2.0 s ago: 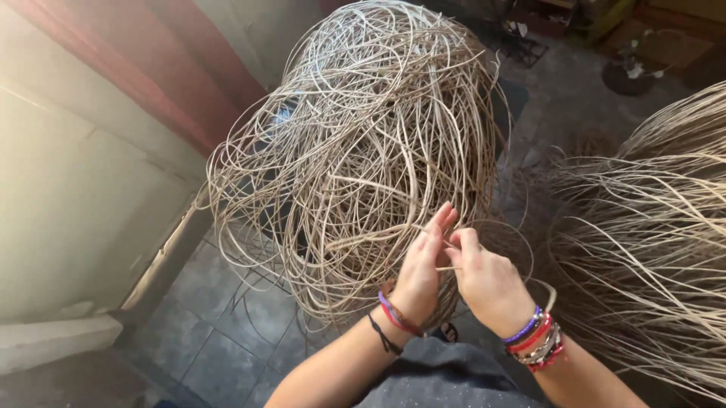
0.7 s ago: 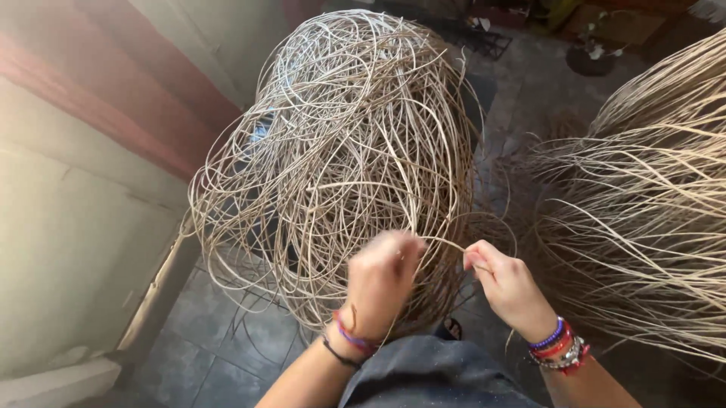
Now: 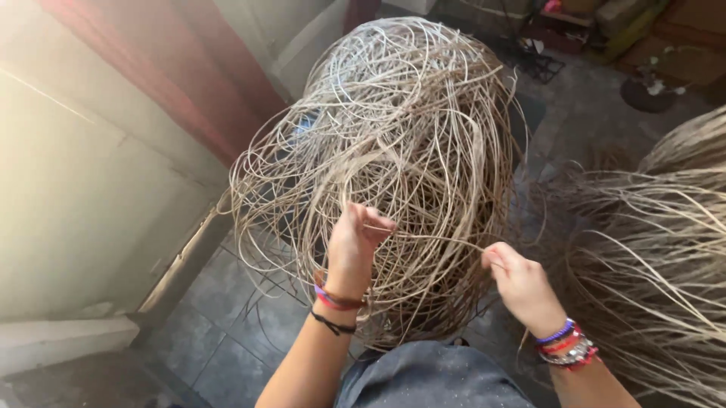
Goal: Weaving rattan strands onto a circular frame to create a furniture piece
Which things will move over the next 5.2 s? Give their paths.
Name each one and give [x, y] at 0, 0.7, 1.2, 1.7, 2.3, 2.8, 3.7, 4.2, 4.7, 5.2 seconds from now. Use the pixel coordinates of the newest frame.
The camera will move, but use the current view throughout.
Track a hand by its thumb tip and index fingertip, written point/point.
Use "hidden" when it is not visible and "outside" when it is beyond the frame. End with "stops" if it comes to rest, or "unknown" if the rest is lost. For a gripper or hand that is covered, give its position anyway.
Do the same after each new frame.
thin tan rattan strand: [437, 238] [494, 265] [518, 292] [556, 347] outside outside outside outside outside outside
left hand: [351, 199]/[369, 217] [475, 252]/[489, 267] [492, 241]/[497, 259] [536, 267]/[539, 292] outside outside outside outside outside outside
right hand: [490, 255]/[481, 261] [519, 286]/[511, 293] [534, 325]/[525, 323] [582, 406]/outside outside outside outside outside outside outside

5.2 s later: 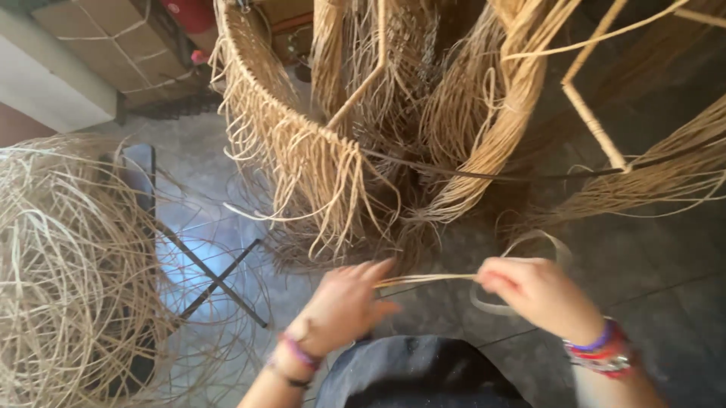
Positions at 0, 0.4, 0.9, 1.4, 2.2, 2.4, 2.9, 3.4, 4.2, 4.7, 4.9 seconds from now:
thin tan rattan strand: [437, 277] [398, 255] [375, 240] [389, 249] [424, 218] [435, 151] [444, 191] [467, 193] [451, 190] [454, 188] [456, 201]
left hand: [398, 303]/[396, 270] [338, 267]/[336, 264] [324, 255]/[323, 249] [357, 248]/[356, 250] [382, 241]/[386, 214] [419, 239]/[427, 217] [440, 214]/[430, 221] [466, 181]/[457, 182] [384, 228]/[377, 221] [450, 212]/[439, 187] [457, 235]/[447, 167]
right hand: [485, 280]/[483, 286] [463, 254]/[461, 264] [428, 239]/[428, 251] [431, 261]/[434, 270] [472, 216]/[457, 211] [468, 168]/[460, 155] [462, 216]/[466, 190] [468, 220]/[471, 215] [463, 219]/[458, 220] [460, 221]/[454, 222] [458, 223]/[454, 220]

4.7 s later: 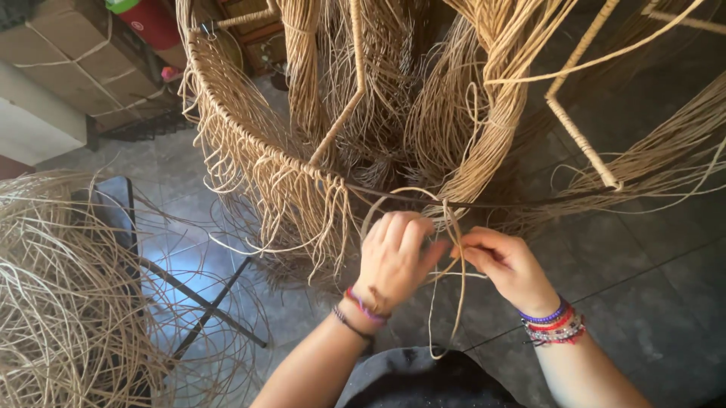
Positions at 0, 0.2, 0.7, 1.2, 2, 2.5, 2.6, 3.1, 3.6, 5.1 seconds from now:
thin tan rattan strand: [449, 218] [453, 231] [455, 237] [454, 233] [447, 240] [444, 246] [445, 239] [434, 244] [432, 236] [396, 225]
left hand: [448, 244]/[434, 221] [457, 266]/[441, 200] [374, 236]/[355, 249] [409, 243]/[404, 241] [423, 261]/[433, 242] [412, 246]/[416, 241] [377, 239]/[380, 237] [369, 257]/[365, 240] [402, 277]/[401, 226] [346, 244]/[358, 283]
right hand: [459, 250]/[453, 251] [457, 252]/[452, 249] [462, 254]/[456, 246] [462, 252]/[455, 245] [448, 254]/[439, 255] [446, 261]/[441, 249] [448, 258]/[443, 246] [435, 261]/[421, 256] [433, 258]/[421, 252] [393, 273]/[380, 254]

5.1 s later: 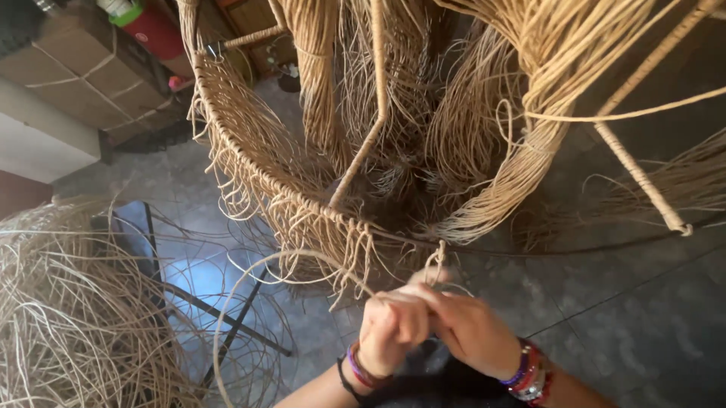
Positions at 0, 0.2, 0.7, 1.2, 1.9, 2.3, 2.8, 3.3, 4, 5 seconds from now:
thin tan rattan strand: [432, 269] [427, 269] [404, 274] [326, 257] [333, 234] hidden hidden hidden hidden hidden
left hand: [384, 306]/[397, 341] [370, 293]/[384, 334] [375, 323]/[384, 346] [369, 271]/[373, 269] [320, 280]/[324, 252] [227, 332]/[241, 321] outside outside outside outside
right hand: [429, 315]/[413, 294] [448, 293]/[450, 271] [438, 247]/[449, 243] [439, 243]/[447, 237] [354, 212]/[382, 218] [273, 301]/[259, 274] outside outside outside outside

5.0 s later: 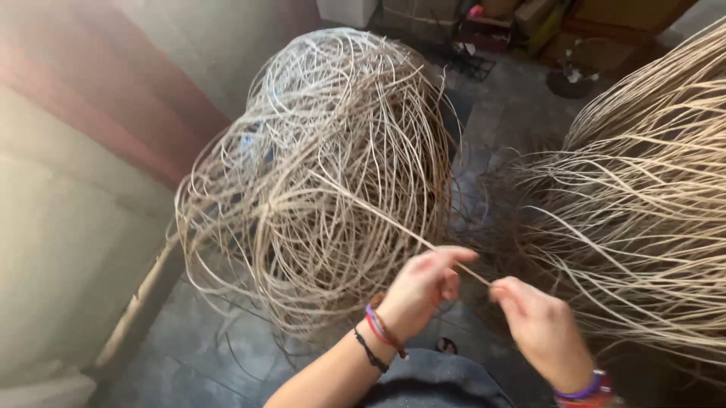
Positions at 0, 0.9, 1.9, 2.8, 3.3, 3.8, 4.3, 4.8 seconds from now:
thin tan rattan strand: [414, 236] [380, 212] [417, 240] [403, 260] [400, 258] [405, 228] [455, 264] [533, 387]
left hand: [448, 252]/[466, 256] [420, 223]/[446, 226] [359, 193]/[368, 200] [366, 206]/[375, 219] [379, 218]/[387, 228] [431, 252]/[442, 262] [469, 304]/[454, 328] [504, 287]/[500, 263]
right hand: [504, 297]/[493, 294] [470, 274]/[464, 267] [510, 304]/[498, 305] [466, 326]/[462, 330] [466, 319]/[463, 325] [466, 304]/[459, 302] [469, 293]/[461, 263] outside

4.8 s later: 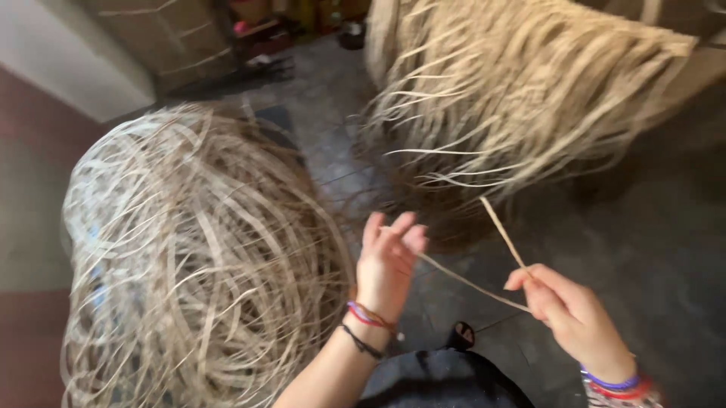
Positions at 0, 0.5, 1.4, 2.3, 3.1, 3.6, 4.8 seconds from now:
thin tan rattan strand: [471, 284] [627, 282] outside outside outside outside outside
left hand: [398, 231]/[386, 215] [630, 326]/[662, 336] [686, 178]/[703, 192] outside outside outside outside
right hand: [531, 281]/[511, 290] [651, 253]/[632, 273] outside outside outside outside outside

